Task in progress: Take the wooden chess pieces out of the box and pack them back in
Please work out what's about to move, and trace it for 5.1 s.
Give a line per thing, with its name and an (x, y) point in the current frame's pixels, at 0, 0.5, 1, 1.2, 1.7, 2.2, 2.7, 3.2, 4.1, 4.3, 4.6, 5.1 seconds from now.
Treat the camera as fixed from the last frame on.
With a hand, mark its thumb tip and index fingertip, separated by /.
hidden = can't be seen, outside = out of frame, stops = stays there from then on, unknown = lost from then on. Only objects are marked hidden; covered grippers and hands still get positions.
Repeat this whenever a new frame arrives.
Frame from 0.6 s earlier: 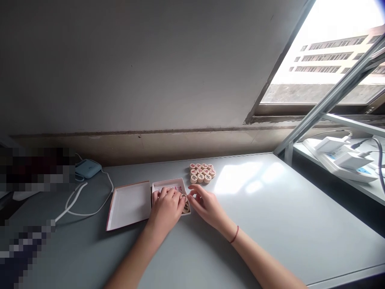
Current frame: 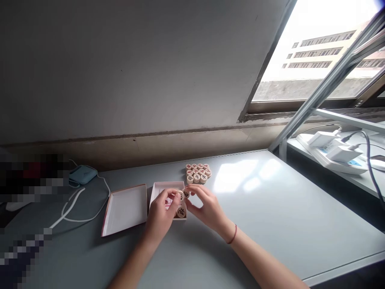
round wooden chess piece: (187, 193) (211, 179) (211, 180) (211, 180) hidden hidden hidden hidden hidden hidden hidden hidden
round wooden chess piece: (180, 195) (167, 190) (198, 187) (219, 179) (212, 179) stops
round wooden chess piece: hidden hidden hidden (154, 213) (154, 213) (154, 213) (154, 211) (163, 214) (190, 189) stops
left hand: (177, 195)/(178, 196) (167, 195)/(166, 189) (174, 202)/(176, 193) (155, 193)/(155, 189) (150, 196)/(156, 193) (149, 196)/(154, 194) (157, 214)/(157, 212) (177, 214)/(177, 216) (151, 202)/(157, 203) (154, 201)/(157, 203) (162, 220)/(159, 214) (157, 221)/(157, 218)
right hand: (191, 197)/(187, 191) (210, 182)/(210, 182) (200, 190)/(199, 187) (216, 180)/(215, 177) (214, 183)/(213, 180) (212, 182)/(212, 179) (192, 197)/(188, 192) (179, 218)/(171, 216) (196, 195)/(191, 193) stops

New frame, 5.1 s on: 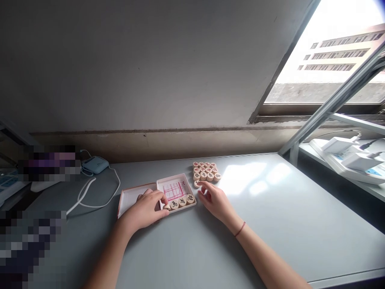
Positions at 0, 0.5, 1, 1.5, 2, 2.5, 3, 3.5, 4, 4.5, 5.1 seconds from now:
round wooden chess piece: (165, 206) (182, 200) (197, 182) stops
round wooden chess piece: (174, 204) (174, 204) (174, 204) (174, 204) (185, 195) (206, 187) (205, 183) (205, 183) (205, 182) hidden hidden
round wooden chess piece: hidden hidden hidden hidden hidden hidden (174, 203) (176, 197) (186, 196) (206, 183) (205, 181)
left hand: (165, 211)/(165, 209) (182, 199)/(181, 199) (169, 194)/(172, 195) (167, 196)/(168, 200) (186, 199)/(185, 193) (178, 203)/(177, 198) (176, 210)/(176, 205) (175, 196)/(176, 198) (186, 196)/(182, 199) (181, 208)/(186, 194) (182, 206)/(185, 201)
right hand: (201, 192)/(197, 187) (184, 209)/(180, 202) (200, 186)/(198, 184) (202, 187)/(198, 182) (190, 202)/(187, 198) (208, 187)/(209, 187) (212, 193)/(204, 187) (199, 197)/(193, 191) (191, 204)/(185, 203) (207, 185)/(207, 187) (209, 186)/(205, 180)

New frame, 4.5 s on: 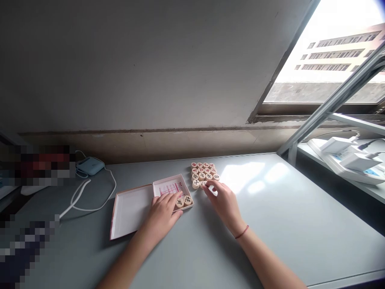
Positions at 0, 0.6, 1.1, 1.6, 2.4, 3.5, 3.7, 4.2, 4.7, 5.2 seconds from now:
round wooden chess piece: (179, 201) (179, 201) (184, 203) (209, 188) (210, 185) hidden hidden hidden hidden hidden
round wooden chess piece: hidden hidden hidden (179, 204) (180, 203) (211, 184) stops
left hand: (179, 210)/(183, 196) (180, 209)/(183, 203) (187, 207)/(190, 198) (181, 209)/(181, 200) (182, 200)/(184, 200) (183, 200)/(186, 196) (183, 201)/(187, 198) (180, 199)/(185, 197) (188, 207)/(191, 197) (188, 204)/(194, 192)
right hand: (205, 186)/(206, 189) (207, 187)/(204, 181) (191, 201)/(190, 201) (213, 186)/(214, 190) (198, 201)/(195, 198) (212, 184)/(211, 184) (213, 184)/(213, 185) (212, 189)/(212, 186) (204, 191)/(203, 186) (189, 207)/(188, 202)

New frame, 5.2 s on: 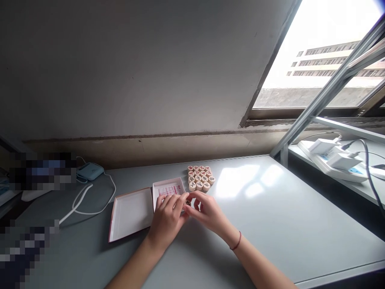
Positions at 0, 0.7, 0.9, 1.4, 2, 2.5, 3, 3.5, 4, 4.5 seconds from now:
folded paper board with red grid: (168, 192) (168, 192) (168, 192) (168, 192) (168, 192) (168, 192) (168, 192) (166, 198) (191, 192) (204, 205)
round wooden chess piece: (186, 203) (214, 188) (213, 191) (213, 187) hidden hidden hidden hidden hidden hidden
round wooden chess piece: hidden (184, 204) (184, 204) (187, 205) (213, 185) stops
left hand: (185, 206)/(190, 194) (183, 209)/(186, 195) (182, 209)/(187, 198) (183, 205)/(190, 198) (187, 212)/(189, 201) (185, 211)/(186, 211) (164, 196)/(161, 188) (154, 200)/(155, 184) (156, 199)/(156, 187) (155, 199)/(158, 191)
right hand: (186, 208)/(185, 203) (214, 190)/(213, 186) (214, 191)/(213, 193) (212, 187)/(209, 187) (210, 183)/(209, 184) (216, 186)/(217, 187) (209, 186)/(208, 184) (174, 195)/(171, 191) (197, 180)/(196, 184) (206, 209)/(206, 209)

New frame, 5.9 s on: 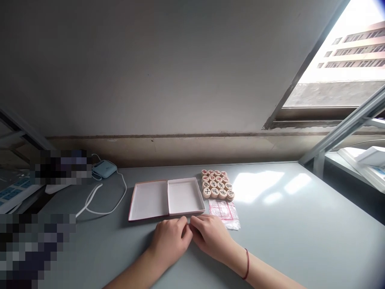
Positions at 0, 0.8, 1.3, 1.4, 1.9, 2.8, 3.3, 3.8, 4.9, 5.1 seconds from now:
white box tray: (185, 197) (185, 197) (185, 197) (185, 197) (185, 197) (190, 208) (188, 210) (187, 210) (190, 212) (190, 212)
folded paper board with red grid: (223, 213) (223, 213) (223, 213) (223, 213) (223, 213) (204, 198) (185, 203) (186, 210) stops
round wooden chess piece with red character: (205, 172) (205, 172) (205, 172) (205, 172) (205, 172) (205, 172) (205, 172) (205, 172) (194, 168) (177, 185)
left hand: (184, 226)/(184, 235) (184, 228)/(184, 239) (185, 229)/(183, 240) (184, 232)/(184, 241) (185, 238)/(187, 245) (182, 227)/(185, 233) (171, 193)/(175, 191) (172, 190)/(175, 193) (173, 192)/(175, 183) (176, 192)/(179, 181)
right hand: (195, 227)/(198, 235) (195, 229)/(200, 239) (197, 231)/(202, 239) (198, 233)/(202, 239) (205, 233)/(209, 238) (211, 210)/(205, 212) (188, 217)/(184, 214) (189, 214)/(186, 213) (192, 173)/(191, 170) (177, 187)/(177, 182)

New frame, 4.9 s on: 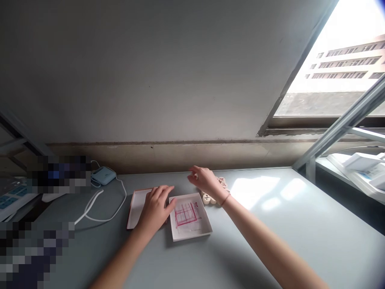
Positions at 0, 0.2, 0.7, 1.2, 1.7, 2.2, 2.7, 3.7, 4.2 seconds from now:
round wooden chess piece with red character: (194, 174) (177, 191) (174, 204) (173, 203) hidden hidden hidden hidden hidden
round wooden chess piece with red character: hidden hidden (192, 189) (176, 201) (175, 202) (175, 201) hidden hidden hidden
round wooden chess piece with red character: (210, 178) (210, 178) (210, 178) (210, 178) (209, 177) (208, 177) (185, 199) (179, 200) (181, 200)
left hand: (173, 198)/(175, 189) (177, 198)/(179, 186) (174, 205)/(174, 207) (168, 204)/(176, 197) (176, 204)/(178, 197) (177, 202)/(178, 197) (184, 204)/(188, 190) (175, 204)/(178, 198) (179, 205)/(181, 197)
right hand: (192, 179)/(190, 176) (177, 193)/(177, 188) (190, 193)/(187, 191) (180, 207)/(176, 205) (202, 177)/(201, 175) (207, 177)/(206, 176) (187, 199)/(185, 196) (188, 203)/(186, 202) (199, 185)/(197, 183)

